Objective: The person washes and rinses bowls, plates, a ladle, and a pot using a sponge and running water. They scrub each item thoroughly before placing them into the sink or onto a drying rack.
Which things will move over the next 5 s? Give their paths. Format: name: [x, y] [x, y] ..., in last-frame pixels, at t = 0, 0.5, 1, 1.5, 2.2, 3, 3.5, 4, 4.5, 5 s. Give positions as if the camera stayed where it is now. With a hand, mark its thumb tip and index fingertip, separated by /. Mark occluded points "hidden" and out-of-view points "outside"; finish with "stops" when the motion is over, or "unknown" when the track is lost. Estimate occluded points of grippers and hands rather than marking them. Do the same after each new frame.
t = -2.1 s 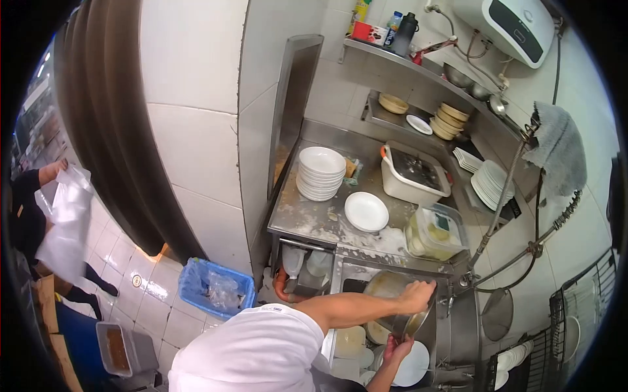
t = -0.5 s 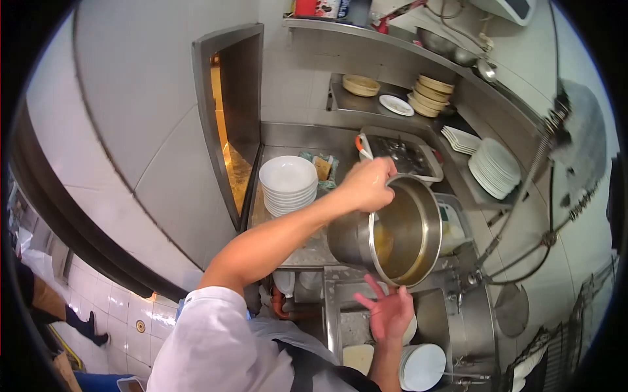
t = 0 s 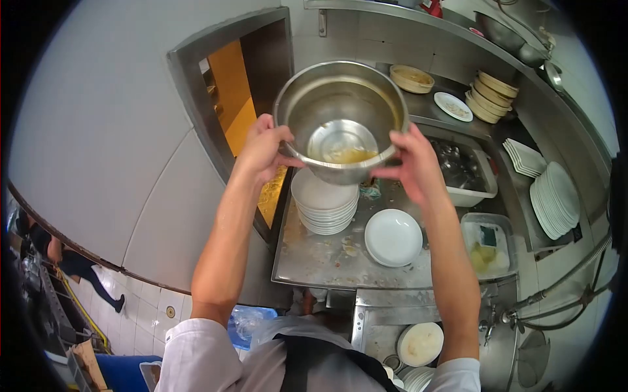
stainless steel pot: [341, 122] [281, 127] [283, 132] [298, 136] [291, 146] stops
blue and green sponge: [488, 236] [488, 236] [488, 236] [488, 236] [478, 244] [419, 377] outside outside outside [444, 351]
white shallow bowl: [421, 344] [421, 344] [421, 344] [421, 344] [421, 344] [421, 344] [435, 345] [438, 345] [452, 362] outside
left hand: [294, 133]/[285, 127] [271, 133]/[266, 137] [275, 134]/[269, 142] [280, 128]/[279, 129] [412, 283]/[413, 281] [425, 363]/[424, 365] [407, 353]/[403, 354] [411, 351]/[407, 351] [434, 346]/[432, 341] [459, 370]/[455, 368]
right hand: [400, 140]/[393, 124] [438, 237]/[433, 243] [396, 268]/[393, 272] [468, 236]/[465, 237] [477, 255]/[484, 243] [431, 381]/[434, 379] outside outside outside [435, 362]/[451, 352]

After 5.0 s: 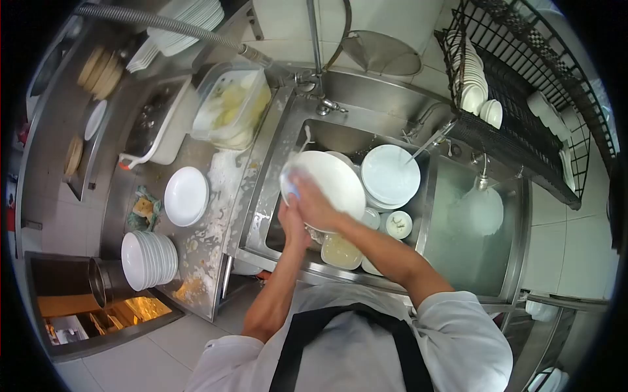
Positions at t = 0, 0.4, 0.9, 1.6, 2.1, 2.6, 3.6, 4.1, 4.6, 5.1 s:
blue and green sponge: [291, 183] [300, 206] [323, 207] [306, 169] [324, 115] [312, 130] [336, 166] [400, 224] [399, 241] [379, 220]
white shallow bowl: [326, 190] [321, 183] [304, 179] [281, 175] [300, 174] [288, 193] [303, 180] [374, 185] [386, 175] [392, 173]
white shallow bowl: [341, 162] [341, 162] [341, 162] [341, 162] [341, 162] [341, 162] [341, 162] [341, 162] [341, 162] [329, 177]
left hand: [294, 186]/[299, 184] [285, 178]/[297, 176] [258, 169]/[275, 167] [269, 188]/[262, 169] [298, 206]/[296, 190] [277, 215]/[272, 185] [316, 216]/[309, 191] [366, 212]/[383, 206] [356, 187]/[360, 171] [327, 198]/[321, 206]
right hand: [300, 198]/[294, 176] [303, 216]/[297, 194] [335, 222]/[322, 200] [308, 180]/[311, 160] [321, 122]/[315, 117] [304, 135]/[301, 123] [331, 163]/[341, 144] [413, 214]/[399, 207] [407, 232]/[395, 230] [385, 214]/[377, 214]

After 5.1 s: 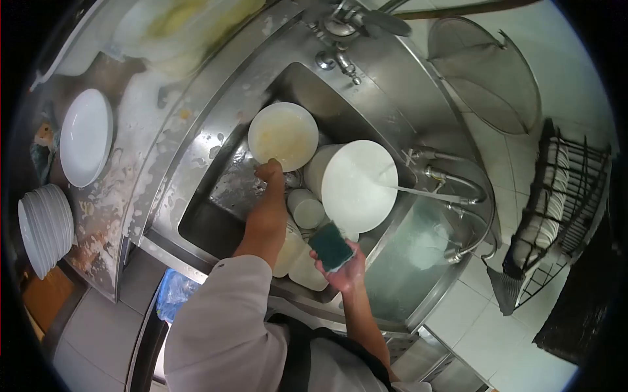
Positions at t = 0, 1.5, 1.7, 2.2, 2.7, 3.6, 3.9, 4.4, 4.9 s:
blue and green sponge: [332, 246] [292, 172] [238, 279] [245, 320] [260, 345] [341, 287] [339, 327] [354, 274] outside
white shallow bowl: [283, 136] outside outside outside outside [312, 355] outside outside [313, 335]
left hand: [270, 162]/[259, 168] [190, 324]/[200, 283] [192, 385]/[200, 339] [227, 365]/[218, 303] [199, 377]/[198, 329] outside/[241, 371] outside outside [274, 356]/[280, 329]
right hand: [343, 248]/[332, 239] [280, 187]/[285, 163] [241, 298]/[234, 265] [262, 326]/[243, 320] [255, 357]/[247, 337] [364, 271]/[362, 241] [345, 324]/[383, 313] [386, 257]/[364, 228] outside

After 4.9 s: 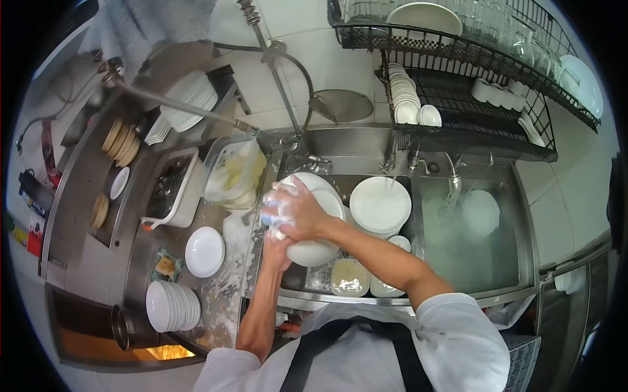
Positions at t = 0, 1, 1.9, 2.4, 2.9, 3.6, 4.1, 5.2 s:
blue and green sponge: [275, 214] [380, 243] [398, 252] [319, 228] [303, 247] [321, 212] [284, 233] hidden
white shallow bowl: [310, 220] [375, 215] [381, 202] stops
white shallow bowl: [338, 219] [338, 219] [330, 224] [301, 220] [285, 236] [305, 229] [290, 209] [287, 188]
left hand: [297, 234]/[293, 217] [329, 215]/[328, 198] [330, 240]/[332, 242] [289, 226]/[289, 227] [257, 235]/[268, 233] [276, 223]/[282, 221] [267, 216]/[269, 212] [244, 211]/[257, 203]
right hand: [280, 210]/[267, 197] [376, 231]/[368, 231] [398, 246]/[397, 248] [318, 233]/[317, 219] [303, 255]/[298, 239] [314, 228]/[309, 208] [296, 242]/[279, 231] [305, 221]/[307, 194]

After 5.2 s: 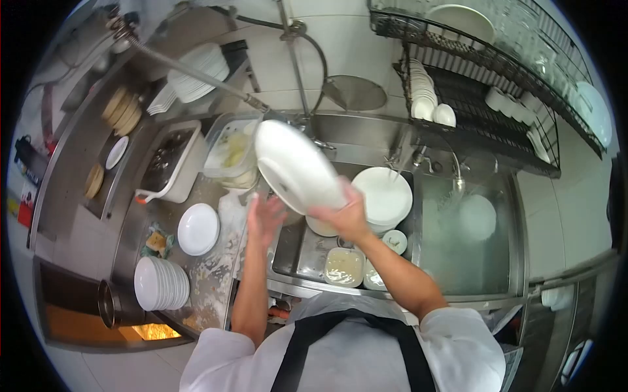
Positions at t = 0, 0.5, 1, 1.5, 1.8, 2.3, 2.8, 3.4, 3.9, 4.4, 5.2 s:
blue and green sponge: hidden [316, 190] [342, 155] [322, 150] [333, 155] [328, 154] [372, 221] [375, 233] [388, 242] [383, 253] [236, 157]
white shallow bowl: [299, 169] [309, 197] [316, 181] [306, 194] [304, 192] [316, 200] [371, 198] [372, 204] [380, 198] [382, 193] [382, 193]
white shallow bowl: [322, 224] [322, 224] [322, 224] [322, 224] [322, 224] [322, 224] [322, 224] [322, 224] [305, 193] [292, 181] [206, 196]
left hand: [250, 188]/[263, 182] [298, 193]/[297, 185] [316, 206]/[315, 196] [304, 216]/[299, 189] [310, 218]/[304, 198] [314, 217]/[307, 191] [357, 220]/[370, 207] [314, 212]/[308, 200] [329, 232]/[330, 236] [320, 217]/[321, 217] [271, 223]/[279, 222]
right hand: [313, 204]/[318, 177] [321, 194]/[321, 181] [340, 143]/[329, 140] [321, 154]/[317, 148] [323, 149]/[314, 152] [327, 160]/[328, 147] [395, 199]/[369, 192] [373, 220]/[365, 220] [397, 235]/[392, 238] [387, 244]/[382, 246] [234, 163]/[237, 159]

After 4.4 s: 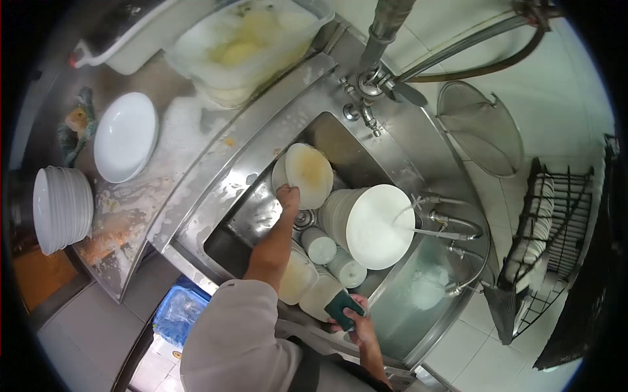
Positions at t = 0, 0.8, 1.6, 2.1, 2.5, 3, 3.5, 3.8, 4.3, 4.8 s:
blue and green sponge: [344, 310] [240, 51] [340, 245] [320, 315] [319, 314] [356, 248] [351, 278] [347, 302] [336, 353] [351, 347]
white shallow bowl: [308, 176] [149, 359] hidden hidden hidden hidden hidden hidden hidden hidden
left hand: [295, 189]/[294, 188] [233, 238]/[246, 224] [315, 296]/[325, 276] [360, 363]/[361, 314] [312, 345]/[314, 294] [305, 348]/[300, 307] [218, 326]/[257, 285] [236, 365]/[253, 332] [311, 338]/[316, 321] [329, 383]/[343, 370]
right hand: [356, 306]/[348, 298] [230, 61]/[239, 54] [314, 262]/[329, 228] [311, 330]/[321, 295] [315, 315]/[309, 313] [321, 273]/[339, 241] [357, 374]/[393, 330] [364, 285]/[361, 256] [329, 363]/[339, 336] [367, 247]/[341, 227]

